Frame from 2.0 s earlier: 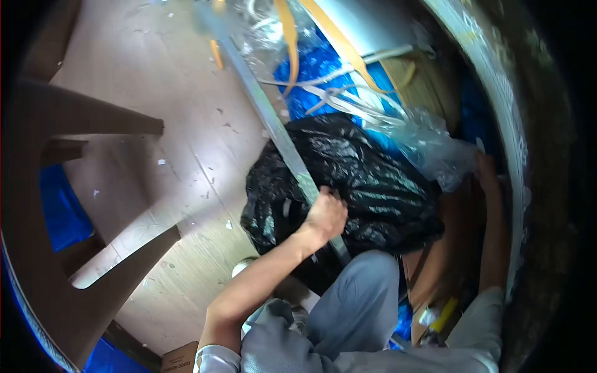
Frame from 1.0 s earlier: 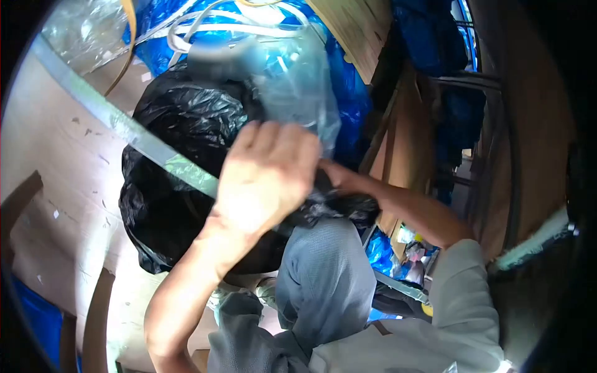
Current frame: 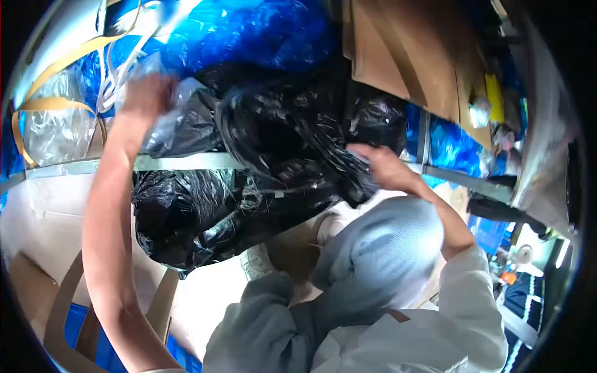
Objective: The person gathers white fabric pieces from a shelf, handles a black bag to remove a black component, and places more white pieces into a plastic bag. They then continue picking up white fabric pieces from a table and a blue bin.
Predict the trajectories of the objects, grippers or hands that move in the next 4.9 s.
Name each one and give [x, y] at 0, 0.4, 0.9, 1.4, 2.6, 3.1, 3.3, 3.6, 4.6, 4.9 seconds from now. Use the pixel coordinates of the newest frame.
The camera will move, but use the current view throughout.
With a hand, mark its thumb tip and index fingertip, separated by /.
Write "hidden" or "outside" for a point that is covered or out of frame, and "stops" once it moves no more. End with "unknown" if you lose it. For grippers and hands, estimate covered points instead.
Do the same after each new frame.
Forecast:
small flat grey-white fabric piece: [366, 123] [403, 159] [410, 167] [388, 187] hidden [292, 157] hidden hidden hidden [410, 168]
large black plastic bag: [266, 159] [298, 157] [298, 157] [323, 154] [290, 164] [268, 144] [308, 145] [343, 147] [290, 164] [316, 152]
empty clear plastic bag: [168, 110] [92, 118] stops
blue plastic bag of white strips: [233, 37] [218, 34] [188, 30] [175, 30] stops
left hand: [172, 91]/[175, 79] [278, 69]/[289, 66] [104, 43]/[115, 30] [315, 142]/[332, 126] [386, 101]/[378, 95] [235, 21]/[260, 12] unknown
right hand: [361, 176]/[351, 153] [404, 176]/[405, 160] [407, 177]/[408, 161] [393, 195]/[394, 184] [350, 127]/[332, 125] [318, 142]/[304, 133] unknown

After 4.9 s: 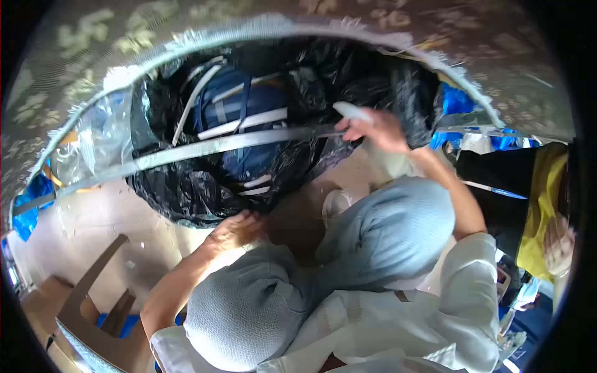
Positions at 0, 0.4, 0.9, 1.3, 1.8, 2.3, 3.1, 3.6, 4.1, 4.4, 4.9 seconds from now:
small flat grey-white fabric piece: [353, 112] [307, 118] [211, 138] [129, 166] hidden hidden hidden [150, 141] [129, 122] [231, 55] [202, 50]
large black plastic bag: [271, 126] [239, 135] [209, 155] [178, 164] [178, 164] [178, 164] [193, 160] [179, 195] [157, 187] stops
empty clear plastic bag: [110, 126] [110, 126] [110, 126] [115, 111] [200, 114] [210, 99] [237, 85] [225, 72] stops
blue plastic bag of white strips: [160, 67] [160, 67] [160, 67] [160, 67] [160, 67] [160, 67] [160, 67] [151, 89] [125, 103] [146, 91] [122, 113]
left hand: [245, 227]/[261, 218] [193, 148]/[195, 131] [193, 185]/[186, 166] [127, 145]/[114, 138] [235, 150]/[235, 137] [170, 187]/[170, 180] [172, 132]/[159, 131] [178, 140]/[177, 150] [158, 137]/[156, 135] [141, 143]/[139, 136] [137, 124]/[141, 129]
right hand: [353, 120]/[339, 115] [397, 141]/[394, 128] [157, 169]/[174, 167] [135, 173]/[129, 169] [181, 116]/[184, 91] [236, 17]/[246, 4] [191, 41]/[181, 23] [157, 151]/[156, 142] [135, 130]/[136, 129] [241, 56]/[240, 56] [207, 50]/[208, 49]

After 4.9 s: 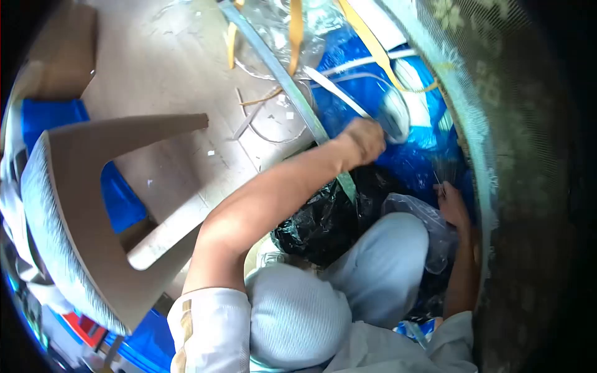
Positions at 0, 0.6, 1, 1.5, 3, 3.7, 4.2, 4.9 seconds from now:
small flat grey-white fabric piece: [438, 182] [309, 24] hidden hidden hidden hidden [435, 176] [401, 205]
blue plastic bag of white strips: [382, 117] [392, 101] [392, 101] [392, 101] [392, 101] [387, 104] [394, 108] [396, 134]
clear plastic bag of thin white strips: [280, 37] [273, 16] [288, 24] [350, 63] [302, 48] [318, 17] stops
left hand: [378, 146]/[371, 147] [363, 139]/[364, 136] [326, 49]/[327, 46] [310, 67]/[314, 50] outside [322, 89]/[320, 91] [344, 84]/[342, 78] [351, 151]/[355, 153]
right hand: [441, 190]/[439, 187] [321, 21]/[318, 15] [371, 69]/[372, 62] [462, 140]/[462, 135] [320, 41]/[321, 32] [441, 142]/[447, 139] [431, 179]/[437, 169] [396, 208]/[400, 210]

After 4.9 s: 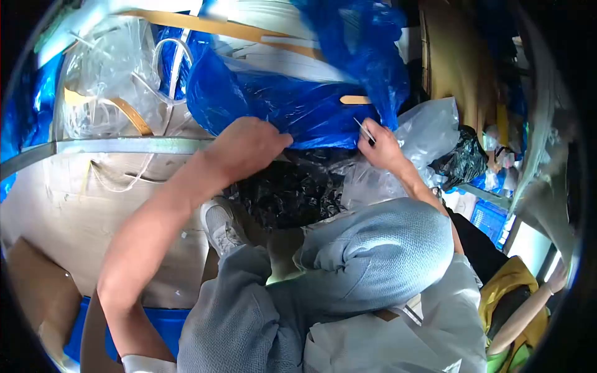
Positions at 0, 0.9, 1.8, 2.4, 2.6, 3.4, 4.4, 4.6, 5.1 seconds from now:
small flat grey-white fabric piece: [365, 131] [420, 195] [362, 224] hidden hidden hidden hidden hidden [410, 225]
empty clear plastic bag: [406, 154] [406, 154] [406, 154] [398, 233] [381, 228] [349, 180] [337, 169] stops
blue plastic bag of white strips: [294, 79] [320, 127] [395, 140] [369, 145] [350, 139] [326, 125] [455, 181] [457, 187] [456, 187]
left hand: [269, 149]/[274, 146] [313, 265]/[311, 258] [289, 2]/outside [270, 59]/[240, 68] [219, 50]/[193, 55] [277, 169]/[278, 159] [431, 182]/[428, 179] [434, 187]/[432, 183] [465, 185]/[464, 181]
right hand: [363, 137]/[368, 137] [404, 215]/[416, 214] [371, 239]/[366, 231] [392, 230]/[407, 227] [372, 222]/[386, 216] [346, 172]/[346, 170] [345, 208]/[345, 197] [371, 225]/[372, 213] [413, 225]/[405, 223]

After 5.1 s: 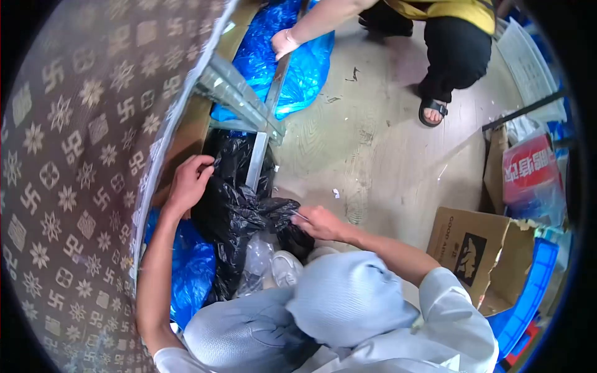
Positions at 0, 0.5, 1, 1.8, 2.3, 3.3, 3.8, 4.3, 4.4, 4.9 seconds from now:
small flat grey-white fabric piece: [300, 216] [337, 205] [348, 207] [385, 99] hidden hidden hidden hidden hidden hidden
translucent plastic bag of white fabric pieces: hidden hidden hidden outside [335, 106] hidden hidden hidden hidden hidden
left hand: [211, 169]/[211, 161] [215, 138]/[215, 126] [232, 98]/[231, 78] [223, 129]/[215, 125] [233, 363]/[229, 329] unknown
right hand: [293, 222]/[300, 220] [331, 206]/[331, 210] [341, 211]/[341, 213] [370, 104]/[374, 108] [308, 78]/[351, 47] unknown

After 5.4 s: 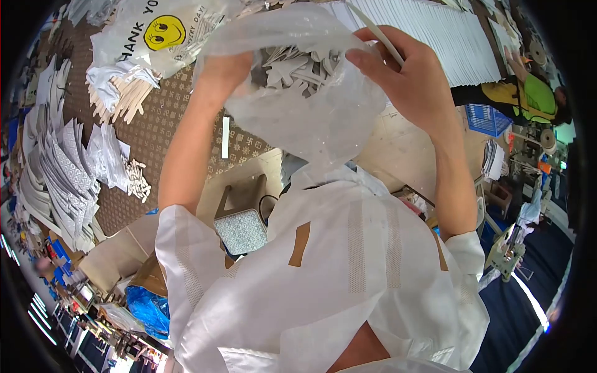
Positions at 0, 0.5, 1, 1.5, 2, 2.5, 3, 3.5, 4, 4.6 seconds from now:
small flat grey-white fabric piece: [377, 34] [383, 21] [408, 25] [422, 42] [432, 59] [435, 72] [437, 84] [351, 135] [350, 132] [270, 155]
translucent plastic bag of white fabric pieces: [298, 79] [304, 67] [311, 72] [313, 77] [305, 81] [301, 75] [277, 79] [270, 82] [269, 78] [301, 86]
left hand: [253, 41]/[256, 33] [262, 10]/[262, 3] [265, 4]/outside [300, 93]/[303, 84] [300, 73]/[302, 66] [291, 14]/[290, 8] [275, 51]/[266, 46] [302, 105]/[317, 95] [248, 108]/[261, 91] [254, 119]/[258, 100]
right hand: [357, 57]/[361, 43] [346, 37]/[359, 26] [372, 47]/[369, 24] [377, 49]/[384, 37] [382, 49]/[390, 36] [388, 39]/[395, 32] [452, 41]/[408, 43] [344, 134]/[339, 135] [339, 127]/[336, 128] [280, 140]/[279, 136]

